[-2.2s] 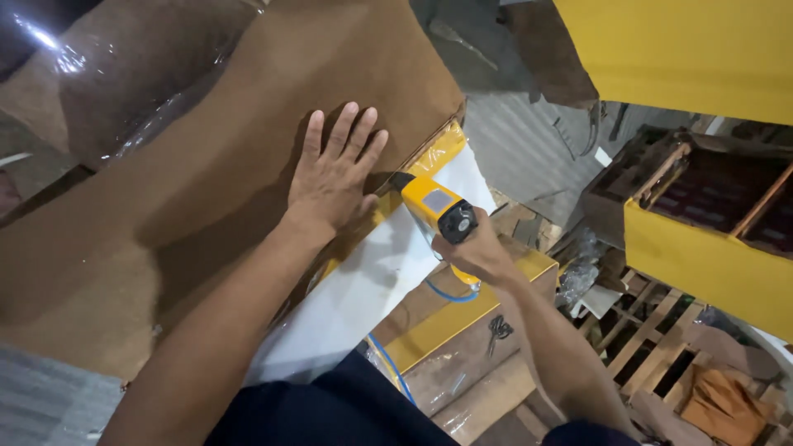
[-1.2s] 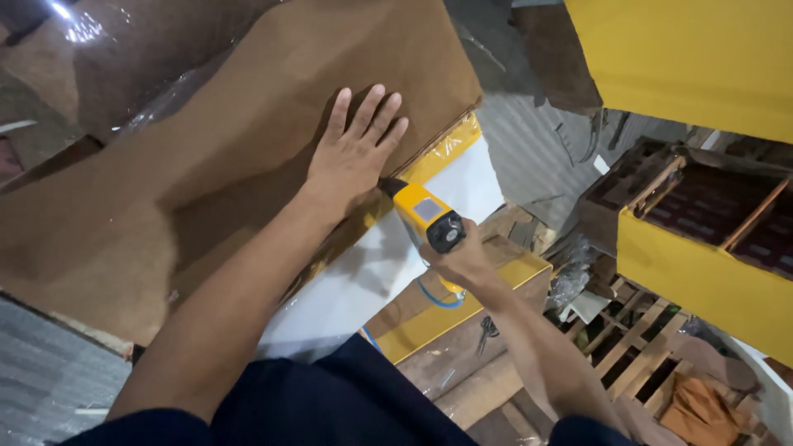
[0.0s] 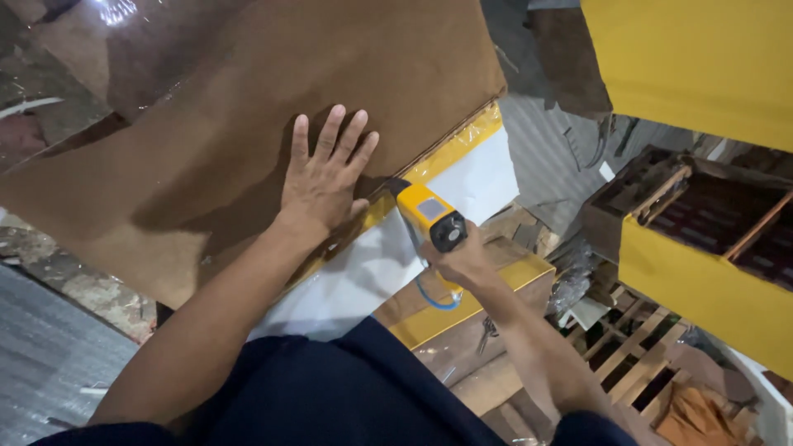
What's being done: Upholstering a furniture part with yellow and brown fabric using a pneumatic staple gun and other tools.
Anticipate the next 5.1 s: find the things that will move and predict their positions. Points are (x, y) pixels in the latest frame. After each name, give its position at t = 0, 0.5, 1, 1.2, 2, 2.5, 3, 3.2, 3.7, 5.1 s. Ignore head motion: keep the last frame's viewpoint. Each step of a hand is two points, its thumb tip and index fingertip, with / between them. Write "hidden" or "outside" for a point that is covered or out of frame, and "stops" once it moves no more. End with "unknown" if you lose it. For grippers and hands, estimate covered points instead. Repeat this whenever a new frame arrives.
yellow pneumatic staple gun: (428, 214) (416, 229) (406, 240) (395, 240) (370, 259) (360, 270) (353, 272) (348, 281) (329, 294) (307, 315)
brown upholstery fabric: (285, 124) (282, 127) (287, 133) (285, 131) (268, 144) (269, 148) (266, 152) (267, 151) (263, 159) (252, 170)
left hand: (362, 207)/(373, 135) (364, 205)/(373, 135) (326, 245)/(318, 180) (325, 244)/(318, 178) (320, 246)/(315, 182) (259, 284)/(225, 229) (264, 284)/(229, 229) (265, 284)/(230, 229) (253, 298)/(231, 238) (204, 333)/(183, 262)
right hand: (425, 248)/(441, 231) (413, 263)/(415, 250) (399, 273)/(405, 266) (391, 270)/(394, 263) (370, 291)/(373, 282) (355, 299)/(363, 289) (349, 307)/(363, 293) (345, 317)/(354, 306) (330, 327)/(341, 308) (305, 349)/(315, 329)

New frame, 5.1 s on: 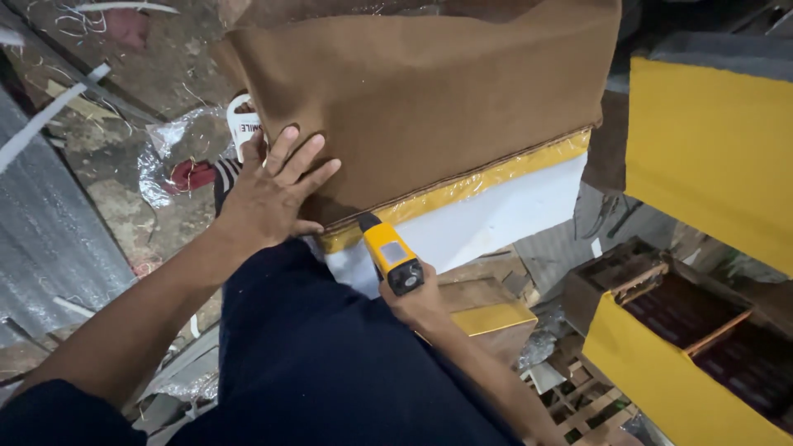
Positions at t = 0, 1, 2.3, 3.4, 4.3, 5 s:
yellow pneumatic staple gun: (390, 254) (373, 262) (422, 337) (248, 344) outside (205, 293)
brown upholstery fabric: (421, 105) (419, 105) (400, 101) (398, 40) (294, 21) (301, 85)
left hand: (315, 234)/(332, 163) (312, 234)/(333, 164) (309, 257)/(352, 236) (297, 241)/(351, 230) (289, 232)/(339, 216) unknown
right hand: (383, 282)/(392, 269) (364, 289)/(367, 277) (396, 344)/(397, 347) (227, 353)/(263, 339) outside (196, 294)/(223, 288)

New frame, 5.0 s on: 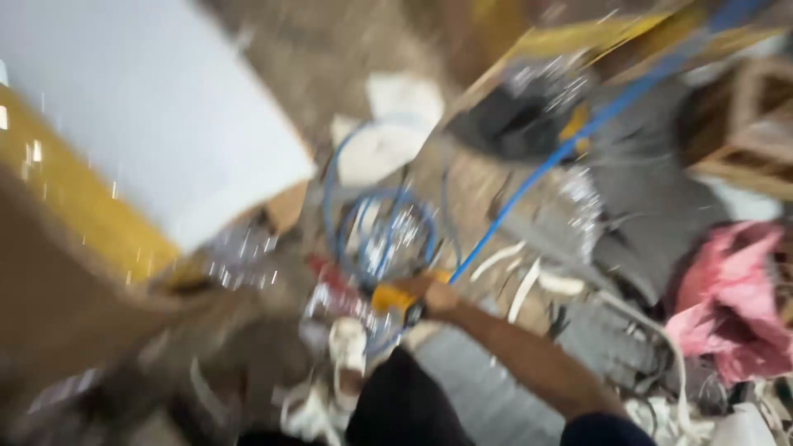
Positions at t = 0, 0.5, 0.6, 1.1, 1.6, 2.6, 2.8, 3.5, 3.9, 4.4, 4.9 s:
yellow pneumatic staple gun: (404, 299) (349, 249) (344, 247) (345, 254) stops
brown upholstery fabric: (68, 291) (68, 291) (68, 291) (29, 295) (25, 321) (81, 300) (84, 300) (94, 305) (102, 304) (93, 308) (99, 312)
right hand: (409, 307)/(395, 282) (352, 256)/(342, 243) (346, 255)/(336, 240) (288, 277)/(278, 256) (215, 363)/(210, 355) (235, 300)/(232, 300) (230, 284)/(227, 284) (237, 285)/(228, 289) (236, 281)/(234, 282) (225, 280)/(228, 277) (225, 273)/(222, 271)

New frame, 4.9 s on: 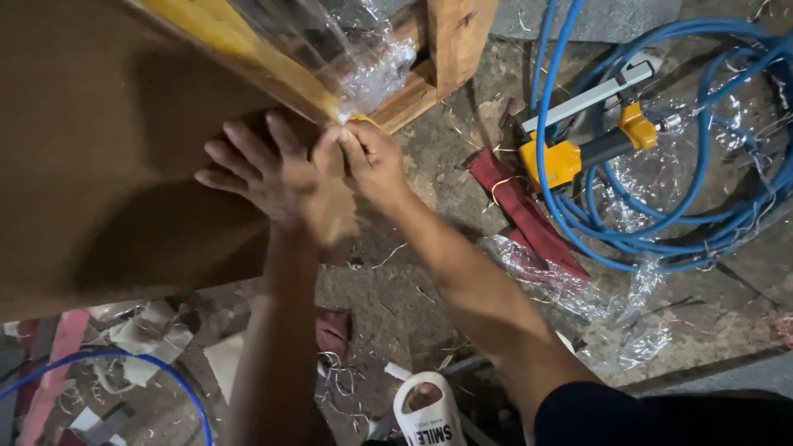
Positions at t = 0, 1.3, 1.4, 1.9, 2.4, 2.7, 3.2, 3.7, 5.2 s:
yellow pneumatic staple gun: (580, 144) (709, 137) (694, 142) (441, 158) (442, 161) (438, 164) (431, 156) (528, 172) (545, 190)
brown upholstery fabric: (136, 161) (207, 170) (208, 176) (207, 178) (213, 184) (215, 189) (207, 183) (206, 176) (228, 169)
left hand: (329, 140)/(267, 116) (360, 129)/(326, 104) (358, 126)/(325, 99) (331, 126)/(321, 85) (350, 131)/(319, 105) (345, 132)/(318, 106) (347, 133)/(316, 99) (349, 135)/(300, 101) (405, 211)/(396, 207)
right hand: (340, 132)/(336, 130) (680, 163)/(672, 149) (684, 199)/(686, 185) (461, 185)/(417, 146) (449, 184)/(412, 147) (447, 187)/(409, 148) (434, 181)/(401, 139) (523, 198)/(494, 169) (413, 239)/(410, 209)

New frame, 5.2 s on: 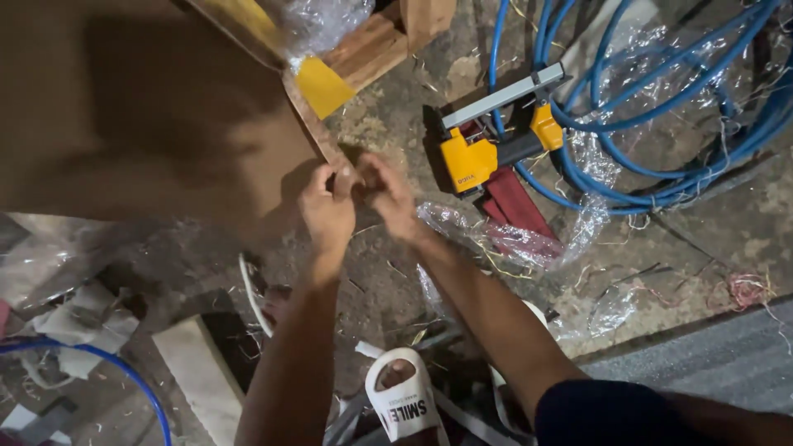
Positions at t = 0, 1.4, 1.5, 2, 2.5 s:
brown upholstery fabric: (149, 118) (134, 132) (132, 130) (143, 137) (168, 129)
left hand: (347, 166)/(338, 163) (317, 112)/(312, 114) (317, 110)/(312, 114) (324, 113)/(319, 119) (329, 114)/(321, 116)
right hand: (357, 195)/(354, 164) (330, 119)/(326, 126) (332, 121)/(324, 119) (334, 119)/(336, 120) (358, 135)/(354, 115)

